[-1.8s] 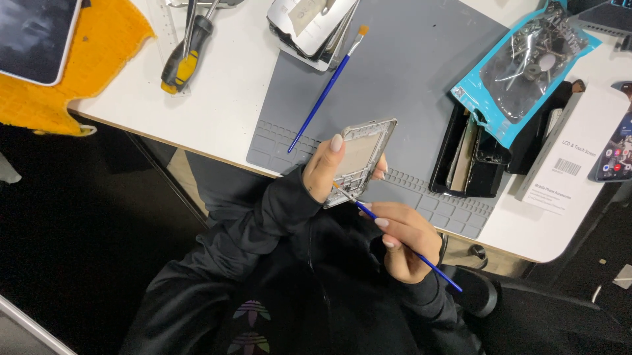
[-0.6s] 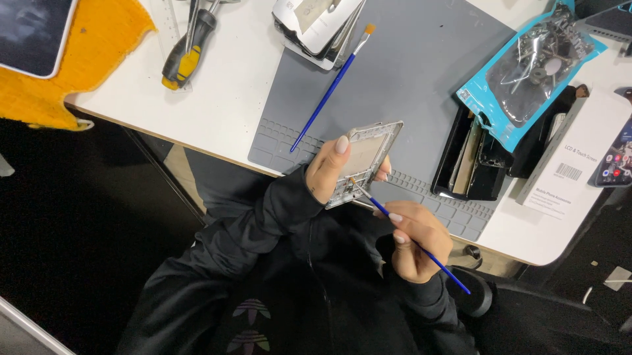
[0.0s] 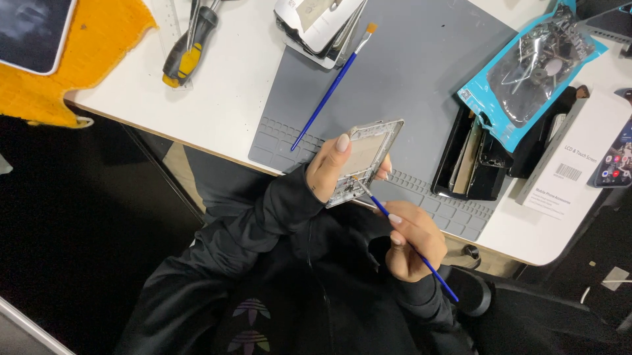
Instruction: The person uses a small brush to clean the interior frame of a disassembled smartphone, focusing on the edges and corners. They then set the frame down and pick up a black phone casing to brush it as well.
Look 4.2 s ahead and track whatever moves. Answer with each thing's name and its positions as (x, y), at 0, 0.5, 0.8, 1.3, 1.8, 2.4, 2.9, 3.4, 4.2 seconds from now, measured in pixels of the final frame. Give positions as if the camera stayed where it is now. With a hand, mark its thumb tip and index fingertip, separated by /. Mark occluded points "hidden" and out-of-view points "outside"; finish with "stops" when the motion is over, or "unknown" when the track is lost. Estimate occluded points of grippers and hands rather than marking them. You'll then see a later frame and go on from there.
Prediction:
thin blue brush: (408, 240) (411, 237) (408, 237) (409, 240) (402, 239) (394, 242) (405, 241) (423, 240) (422, 232)
left hand: (346, 137)/(387, 153) (348, 138)/(387, 152) (348, 137)/(388, 151) (348, 136)/(388, 150) (348, 136)/(386, 147) (345, 132)/(387, 148) (342, 126)/(387, 149) (338, 118)/(389, 152) (377, 135)/(389, 143)
right hand: (394, 236)/(388, 219) (399, 233)/(393, 218) (397, 232)/(389, 220) (398, 236)/(390, 222) (390, 237)/(381, 224) (382, 239)/(371, 229) (393, 236)/(385, 225) (414, 237)/(404, 224) (407, 223)/(401, 221)

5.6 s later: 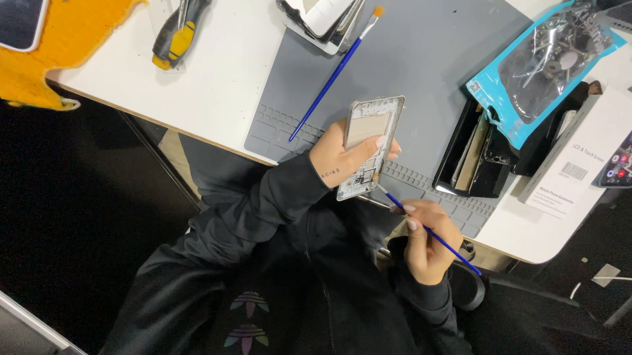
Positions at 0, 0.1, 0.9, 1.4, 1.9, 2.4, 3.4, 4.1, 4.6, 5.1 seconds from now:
right hand: (410, 214)/(404, 208) (423, 215)/(416, 210) (416, 217)/(408, 214) (408, 217)/(400, 214) (408, 221)/(404, 215) (422, 223)/(415, 212) (409, 216)/(403, 207) stops

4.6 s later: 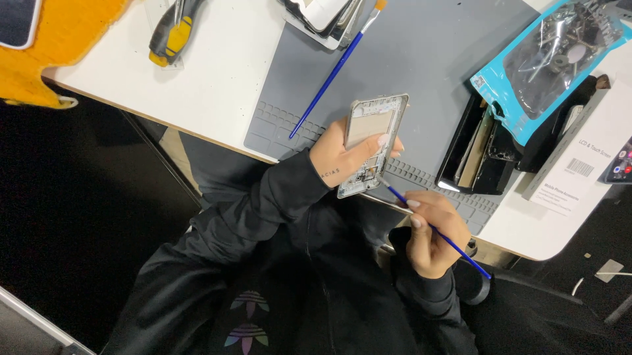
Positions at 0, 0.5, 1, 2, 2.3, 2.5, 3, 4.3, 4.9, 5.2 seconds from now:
right hand: (415, 212)/(409, 204) (414, 211)/(409, 204) (417, 209)/(410, 205) (416, 211)/(409, 209) (418, 212)/(411, 211) (420, 212)/(413, 209) (418, 212)/(412, 208) (415, 213)/(408, 212) (409, 218)/(402, 215) (412, 216)/(405, 211)

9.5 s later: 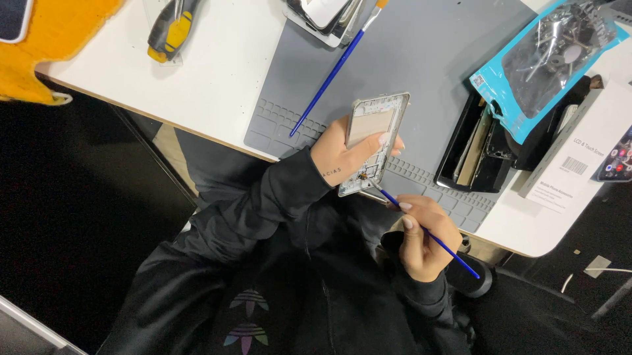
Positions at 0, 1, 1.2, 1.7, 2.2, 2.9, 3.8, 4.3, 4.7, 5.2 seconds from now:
silver and gold smartphone frame: (371, 143) (372, 143) (372, 144) (371, 144) (371, 144) (371, 144) (432, 192) (386, 152) (383, 148) (390, 145)
thin blue brush: (421, 226) (412, 231) (415, 229) (423, 225) (425, 222) (419, 224) (507, 244) (499, 229) (492, 224) (487, 219)
left hand: (386, 136)/(399, 133) (387, 134)/(399, 135) (386, 134)/(398, 132) (386, 135)/(398, 133) (387, 135)/(398, 131) (386, 135)/(399, 131) (434, 242)/(462, 146) (372, 182)/(398, 124) (360, 166)/(382, 111) (368, 163)/(379, 123)
right hand: (407, 215)/(401, 205) (395, 225)/(391, 217) (401, 219)/(396, 211) (406, 212)/(402, 205) (411, 209)/(406, 203) (401, 212)/(396, 203) (498, 231)/(491, 220) (500, 220)/(486, 210) (490, 213)/(474, 206) (480, 209)/(466, 196)

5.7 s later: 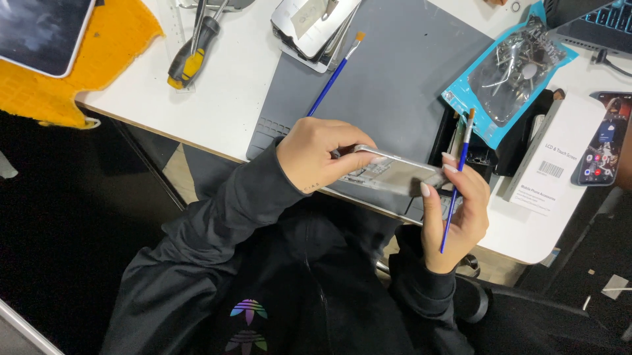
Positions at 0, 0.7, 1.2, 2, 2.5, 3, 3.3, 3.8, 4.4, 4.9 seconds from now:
silver and gold smartphone frame: (393, 172) (407, 160) (347, 146) (281, 146) (282, 154) (293, 148) (313, 143) (316, 144) (321, 148) (325, 147)
thin blue brush: (457, 180) (452, 188) (400, 182) (402, 119) stops
blue brush with wider bristles: (326, 91) (326, 91) (326, 91) (326, 91) (347, 92) (505, 169) (391, 192) (393, 196) (391, 211) (383, 212)
left hand: (376, 154)/(377, 151) (318, 186)/(287, 200) (328, 166)/(351, 118) (239, 137)/(324, 115) (242, 143)/(325, 123) (261, 146)/(334, 121) (290, 141)/(348, 121) (295, 144)/(343, 116) (307, 150)/(348, 122) (309, 145)/(352, 126)
right hand: (424, 182)/(446, 170) (442, 169)/(443, 166) (388, 162)/(386, 158) (355, 134)/(340, 113) (325, 112)/(322, 111) (517, 164)/(512, 165) (385, 194)/(394, 205) (385, 201)/(396, 209) (376, 221)/(389, 224) (368, 221)/(382, 217)

